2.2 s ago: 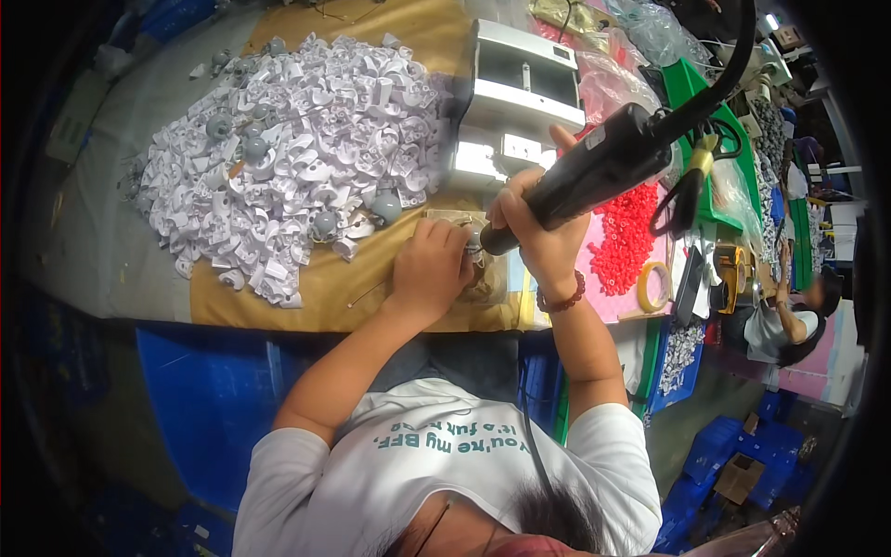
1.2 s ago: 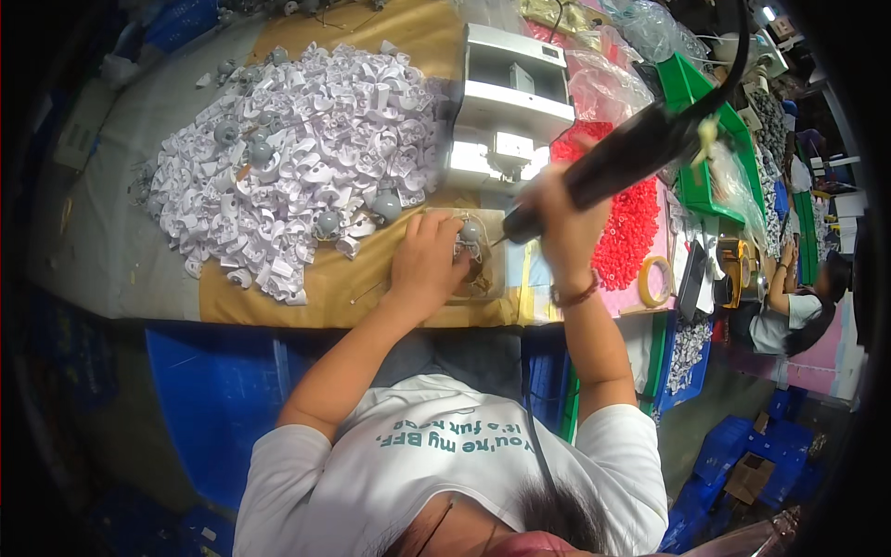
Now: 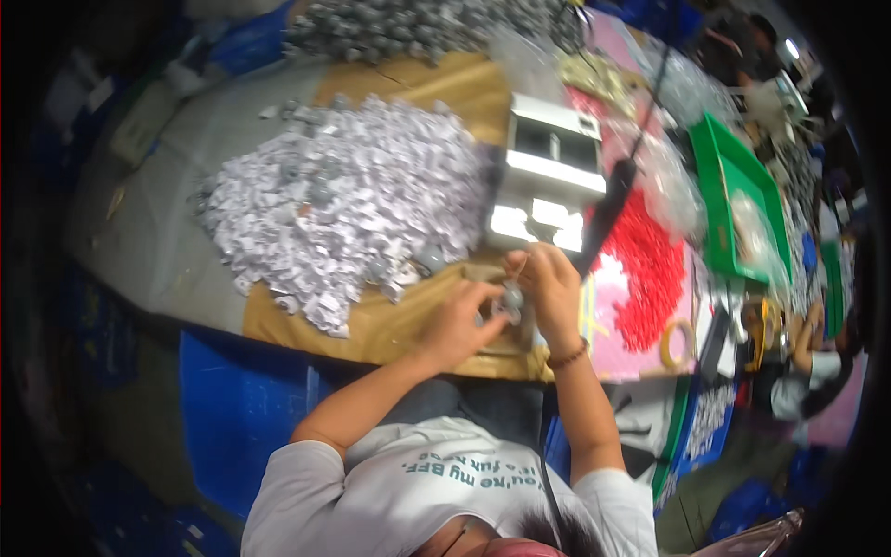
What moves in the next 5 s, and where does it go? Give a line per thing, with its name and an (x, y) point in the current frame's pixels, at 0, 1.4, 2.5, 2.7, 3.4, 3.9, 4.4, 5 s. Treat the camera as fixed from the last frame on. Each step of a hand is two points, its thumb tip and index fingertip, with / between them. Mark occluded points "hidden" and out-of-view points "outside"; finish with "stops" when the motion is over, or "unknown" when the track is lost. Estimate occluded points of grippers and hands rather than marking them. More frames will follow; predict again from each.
gray ball with cord: (432, 258) (432, 258) (432, 258) (432, 258) (418, 236) (476, 282) (487, 354) hidden
left hand: (498, 319)/(496, 297) (438, 240)/(443, 230) (494, 316)/(502, 299) (495, 313)/(502, 291) (413, 254)/(415, 219) (454, 305)/(483, 243) (504, 331)/(515, 324) (474, 368)/(486, 359)
right hand: (536, 251)/(523, 247) (625, 276)/(622, 265) (513, 317)/(523, 311) (504, 311)/(513, 307) (507, 308)/(510, 286) (512, 338)/(523, 275) (564, 339)/(565, 323) (519, 337)/(510, 319)

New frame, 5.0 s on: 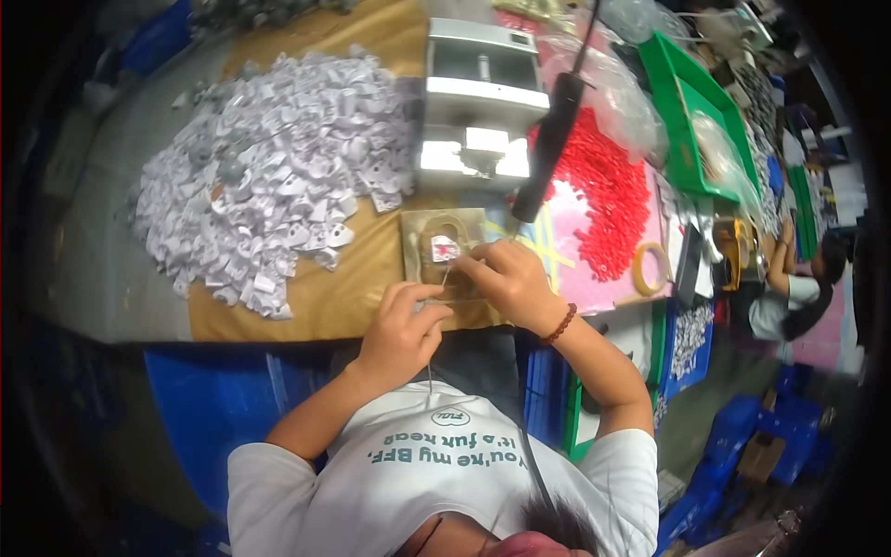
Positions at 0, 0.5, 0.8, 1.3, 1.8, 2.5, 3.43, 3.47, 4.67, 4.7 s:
black electric screwdriver: (548, 146) (548, 146) (548, 146) (548, 146) (548, 146) (548, 146) (632, 108) (626, 101) (526, 156) (525, 161)
gray ball with cord: hidden hidden hidden (481, 232) (467, 232) (449, 232) (449, 247) (449, 246) hidden hidden
left hand: (431, 324)/(442, 312) (429, 311)/(438, 300) (422, 287)/(432, 258) (433, 279)/(445, 253) (435, 278)/(444, 256) (437, 274)/(440, 256) (442, 259)/(443, 233) (443, 258)/(443, 232) (443, 260)/(439, 238) (443, 261)/(439, 239)
right hand: (474, 282)/(460, 264) (461, 270)/(447, 253) (465, 272)/(455, 260) (476, 248)/(469, 218) (466, 227)/(466, 219) (446, 247)/(462, 220) (533, 113)/(562, 100) (526, 104)/(556, 89) (451, 204)/(472, 152) (449, 210)/(466, 162)

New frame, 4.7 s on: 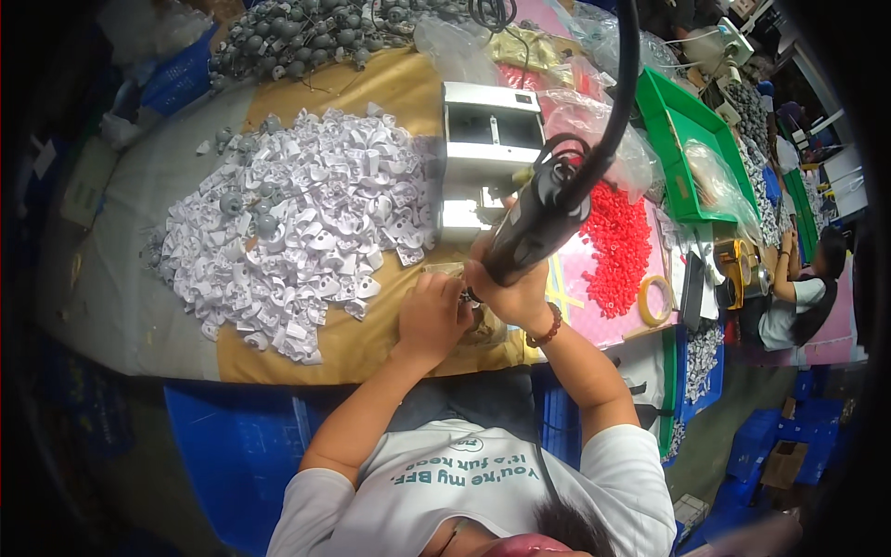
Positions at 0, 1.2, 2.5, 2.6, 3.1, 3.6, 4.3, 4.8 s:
black electric screwdriver: (536, 220) (568, 190) (550, 167) stops
white plastic shell: hidden hidden hidden hidden hidden (353, 297) (465, 303) (458, 295)
left hand: (463, 309)/(459, 290) (462, 311)/(460, 288) (286, 23)/(314, 2) (272, 38)/(297, 10) (310, 273)/(317, 251) (366, 323)/(366, 308) (464, 312)/(467, 293) (446, 332)/(461, 300)
right hand: (470, 266)/(485, 223) (551, 221)/(567, 200) (585, 244)/(574, 239) (585, 248)/(576, 243) (582, 244)/(578, 234) (585, 242)/(581, 236) (489, 302)/(494, 296) (478, 314)/(469, 299)

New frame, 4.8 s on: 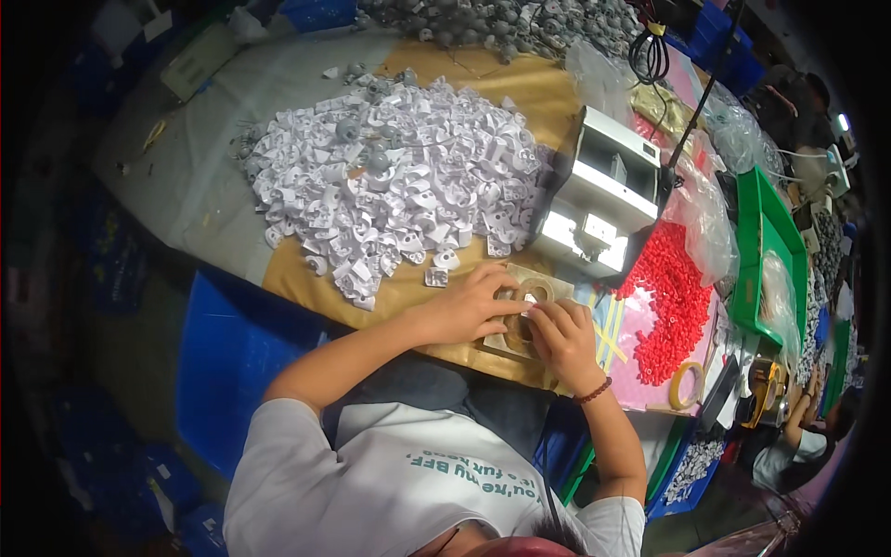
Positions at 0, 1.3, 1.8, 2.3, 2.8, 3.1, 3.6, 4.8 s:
gray ball with cord: (376, 162) hidden (506, 369) (494, 339) hidden hidden hidden (581, 311)
left hand: (501, 332)/(529, 308) (503, 189)/(524, 143) (544, 288)/(562, 317) (508, 341)/(510, 334) (509, 352)/(520, 339) (496, 329)/(510, 315) (503, 334)/(530, 310) (507, 327)/(526, 311)
right hand: (537, 327)/(536, 310) (559, 287)/(572, 248) (556, 318)/(556, 312) (544, 336)/(541, 324) (538, 335)/(534, 313) (538, 338)/(537, 323) (550, 336)/(541, 320) (576, 319)/(568, 292)

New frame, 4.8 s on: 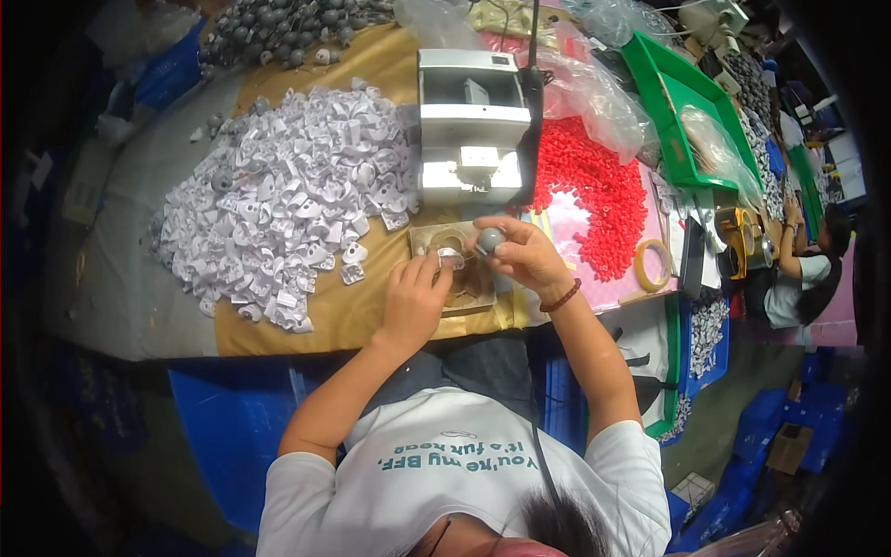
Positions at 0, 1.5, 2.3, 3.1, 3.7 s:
black electric screwdriver: (530, 132) (607, 131) (513, 156) (508, 214) (564, 151)
gray ball with cord: (490, 241) (452, 252) stops
left hand: (437, 288)/(447, 264) (448, 267)/(444, 246) (452, 269)/(445, 247) (450, 272)/(443, 251) (449, 269)/(445, 243)
right hand: (494, 250)/(476, 229) (551, 127)/(578, 99) (447, 198)/(463, 176) (446, 246)/(456, 198) (545, 154)/(558, 144)

